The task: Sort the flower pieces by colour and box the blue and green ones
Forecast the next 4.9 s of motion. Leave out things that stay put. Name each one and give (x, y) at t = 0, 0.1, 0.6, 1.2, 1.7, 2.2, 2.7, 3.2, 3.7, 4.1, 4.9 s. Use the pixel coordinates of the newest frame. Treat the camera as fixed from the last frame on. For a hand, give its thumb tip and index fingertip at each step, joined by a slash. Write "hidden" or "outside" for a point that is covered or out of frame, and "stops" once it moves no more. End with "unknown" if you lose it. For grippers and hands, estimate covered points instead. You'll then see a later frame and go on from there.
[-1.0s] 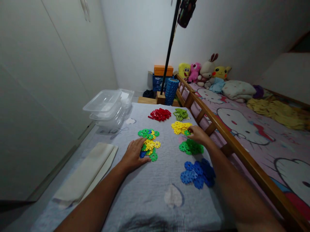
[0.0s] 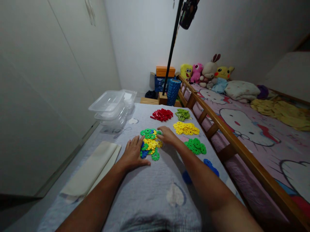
green flower piece: (159, 133) (155, 132) (150, 137) (155, 140) (188, 140) (196, 142) (196, 141) (193, 142) hidden hidden hidden
yellow flower piece: hidden hidden hidden hidden (161, 147) (161, 147) (161, 147) (161, 147) (161, 147) (161, 148) (186, 129)
left hand: (148, 163)/(145, 137) (148, 163)/(144, 137) (150, 158)/(144, 134) stops
right hand: (157, 136)/(156, 130) (152, 134)/(151, 127) (150, 137)/(145, 133) (154, 145)/(152, 143) (189, 140)/(188, 139) (198, 145)/(195, 144) (197, 144)/(196, 144) (195, 144)/(193, 144) (169, 145)/(167, 143) (160, 150)/(162, 147) (184, 130)/(186, 128)

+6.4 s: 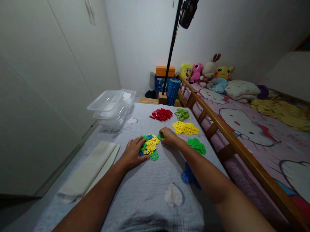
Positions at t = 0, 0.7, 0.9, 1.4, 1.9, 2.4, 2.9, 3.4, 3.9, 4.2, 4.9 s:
green flower piece: (160, 137) (199, 143) (198, 143) hidden hidden hidden hidden hidden hidden hidden hidden
green flower piece: (155, 156) (155, 156) (155, 156) (155, 156) (155, 155) (153, 155) (156, 156) (197, 161) (197, 162) (192, 144) (182, 143)
left hand: (148, 156)/(147, 140) (148, 156)/(147, 139) (148, 156)/(146, 139) (148, 156)/(146, 138) (148, 157)/(146, 138) (143, 160)/(141, 139) (142, 157)/(141, 143) (148, 153)/(145, 140) (148, 153)/(145, 141) (148, 155)/(145, 141) (144, 156)/(141, 140)
right hand: (163, 139)/(160, 135) (198, 147)/(194, 141) (197, 148)/(194, 143) (179, 147)/(176, 141) (154, 158)/(154, 150) (152, 160)/(156, 151) (157, 160)/(156, 154) (198, 165)/(194, 156) (198, 166)/(194, 157) (191, 148)/(189, 142) (183, 145)/(181, 140)

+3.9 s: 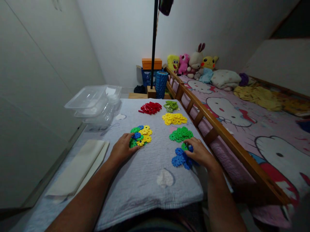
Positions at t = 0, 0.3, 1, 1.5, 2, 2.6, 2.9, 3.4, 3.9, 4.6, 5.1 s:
green flower piece: (185, 147) (180, 132) (171, 132) (170, 133) (170, 133) (170, 133) (170, 133) (170, 133) (170, 133) hidden hidden
green flower piece: hidden hidden hidden hidden (144, 138) (178, 134) (179, 133) (176, 134) hidden hidden hidden
yellow flower piece: hidden hidden hidden hidden (143, 144) (143, 144) (143, 144) (143, 144) (143, 144) (162, 140) (175, 150)
right hand: (186, 150)/(183, 143) (180, 136)/(178, 131) (172, 134)/(171, 130) (138, 142)/(139, 136) (145, 140)/(144, 137) (176, 136)/(174, 132) (178, 135)/(177, 132) (173, 134)/(171, 133) (145, 147)/(141, 140) (164, 138)/(162, 138) (177, 148)/(177, 148)

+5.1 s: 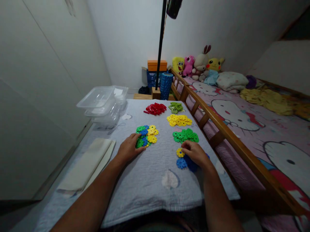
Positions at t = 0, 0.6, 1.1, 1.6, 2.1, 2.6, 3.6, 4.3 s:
yellow flower piece: (180, 152) hidden hidden (179, 153) (181, 127) (180, 119) hidden hidden
right hand: (182, 150)/(182, 150) (164, 146)/(163, 143) (161, 141)/(159, 137) (180, 156)/(178, 152) (181, 127)/(181, 127) (178, 118)/(179, 117) (152, 135)/(151, 131) (157, 131)/(157, 125)

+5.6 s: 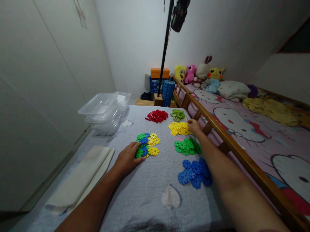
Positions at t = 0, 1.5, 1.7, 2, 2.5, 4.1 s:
yellow flower piece: (154, 136) (154, 136) (154, 136) (154, 136) (163, 130) hidden
yellow flower piece: (156, 140) (156, 140) (156, 140) (156, 140) (156, 140) (167, 134)
right hand: (189, 126)/(187, 122) (172, 125)/(173, 127) (168, 128)/(166, 127) (155, 138)/(153, 134) (165, 129)/(163, 128) (169, 134)/(168, 133)

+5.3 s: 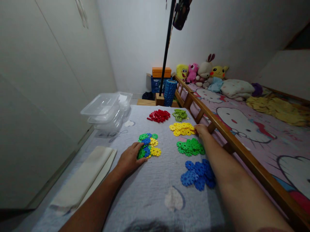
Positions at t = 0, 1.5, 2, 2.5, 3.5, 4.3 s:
yellow flower piece: (158, 152) (175, 134) (183, 132) (191, 131) hidden hidden
yellow flower piece: hidden (155, 142) (155, 142) (155, 142) (154, 142) (177, 129)
right hand: (193, 123)/(194, 123) (177, 135)/(175, 133) unknown

